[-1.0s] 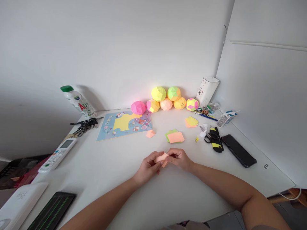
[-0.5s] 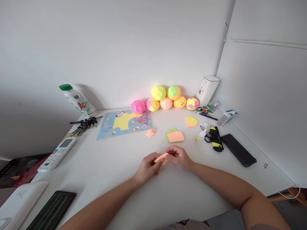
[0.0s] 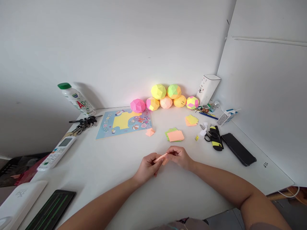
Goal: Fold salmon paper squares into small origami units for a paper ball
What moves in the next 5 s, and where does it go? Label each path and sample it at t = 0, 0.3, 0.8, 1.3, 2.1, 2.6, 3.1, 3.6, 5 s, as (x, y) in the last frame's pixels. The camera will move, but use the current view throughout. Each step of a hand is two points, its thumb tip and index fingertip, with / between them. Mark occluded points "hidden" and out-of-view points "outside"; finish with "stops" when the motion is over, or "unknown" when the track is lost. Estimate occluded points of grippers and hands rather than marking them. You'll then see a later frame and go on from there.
left hand: (163, 159)/(162, 164) (163, 159)/(163, 164) (163, 159)/(166, 159) (162, 158)/(167, 160) (162, 158)/(164, 163) (164, 158)/(163, 160) (164, 158)/(164, 157) (163, 157)/(160, 159) (158, 153)/(154, 159)

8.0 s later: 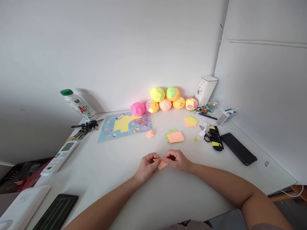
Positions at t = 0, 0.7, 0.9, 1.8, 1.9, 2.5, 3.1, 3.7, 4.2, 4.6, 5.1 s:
salmon paper square: (163, 164) (164, 159) (164, 160) (163, 161) (163, 163) (162, 157) (163, 159) stops
left hand: (162, 159)/(159, 164) (161, 156)/(158, 154) (161, 157)/(159, 154) (160, 158)/(157, 157) (159, 159)/(159, 159) (161, 160)/(162, 151) (162, 159)/(165, 161) (162, 160)/(164, 164) (162, 161)/(163, 165) (162, 160)/(162, 165) (163, 160)/(164, 160)
right hand: (165, 161)/(168, 162) (167, 155)/(167, 156) (167, 154)/(166, 156) (165, 162)/(169, 162) (165, 161)/(170, 161) (166, 160)/(169, 160) (167, 158)/(168, 154) (167, 157)/(168, 157) (167, 157)/(169, 158) (169, 154)/(169, 158) (167, 156)/(166, 159)

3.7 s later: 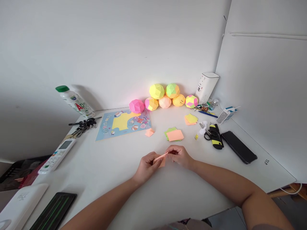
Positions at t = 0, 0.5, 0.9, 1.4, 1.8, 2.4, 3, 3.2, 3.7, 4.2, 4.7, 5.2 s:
left hand: (161, 158)/(163, 162) (161, 159)/(162, 163) (161, 159)/(161, 163) (162, 158)/(162, 159) (161, 157)/(162, 158) (160, 155)/(163, 159) (160, 156)/(161, 161) (160, 156)/(161, 162) (159, 156)/(161, 160) (159, 155)/(158, 159) (157, 155)/(155, 158) (159, 156)/(156, 160)
right hand: (166, 155)/(166, 155) (166, 155)/(167, 156) (168, 152)/(167, 157) (166, 155)/(164, 158) (165, 157)/(161, 157) (165, 156)/(161, 156) (164, 156)/(161, 157) (165, 156)/(161, 157) (164, 156)/(161, 158) (164, 157)/(162, 159) stops

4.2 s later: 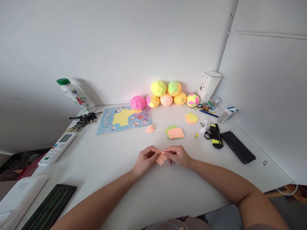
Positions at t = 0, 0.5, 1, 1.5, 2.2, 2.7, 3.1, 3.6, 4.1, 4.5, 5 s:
left hand: (160, 152)/(159, 156) (157, 152)/(155, 154) (160, 153)/(157, 156) (161, 157)/(159, 160) (159, 153)/(156, 156) (159, 153)/(156, 157) (156, 150)/(154, 154) (156, 148)/(161, 149) (159, 152)/(160, 149) (159, 153)/(161, 150) (163, 159)/(164, 150)
right hand: (165, 154)/(162, 156) (165, 154)/(163, 157) (165, 154)/(163, 158) (165, 157)/(165, 159) (166, 153)/(167, 154) (168, 153)/(168, 156) (170, 148)/(170, 152) (166, 151)/(168, 154) (168, 153)/(171, 155) (169, 155)/(171, 156) (166, 153)/(168, 156)

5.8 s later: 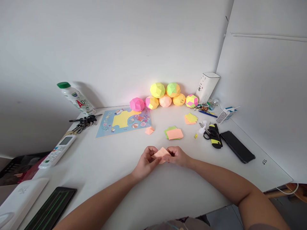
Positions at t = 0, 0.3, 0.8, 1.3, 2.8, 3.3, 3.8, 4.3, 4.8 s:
left hand: (161, 157)/(157, 153) (161, 159)/(160, 155) (162, 159)/(164, 150) (162, 157)/(163, 150) (162, 158)/(164, 163) (162, 158)/(162, 164) (162, 158)/(161, 164) (162, 157)/(162, 163) (161, 155)/(162, 160)
right hand: (163, 158)/(170, 158) (164, 157)/(171, 159) (164, 156)/(169, 158) (165, 154)/(170, 156) (166, 154)/(167, 153) (165, 155)/(166, 155) (165, 154)/(166, 155) (166, 153)/(167, 154) (168, 151)/(168, 151)

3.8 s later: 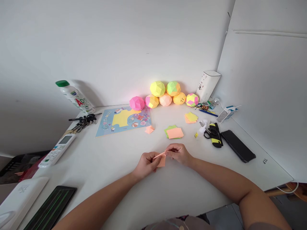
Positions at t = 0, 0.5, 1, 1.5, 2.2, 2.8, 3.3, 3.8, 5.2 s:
left hand: (162, 157)/(162, 163) (162, 156)/(162, 162) (161, 155)/(162, 159) (161, 155)/(161, 159) (161, 155)/(160, 159) (160, 153)/(160, 157) (161, 155)/(159, 158) (162, 156)/(160, 158) (157, 149)/(158, 154)

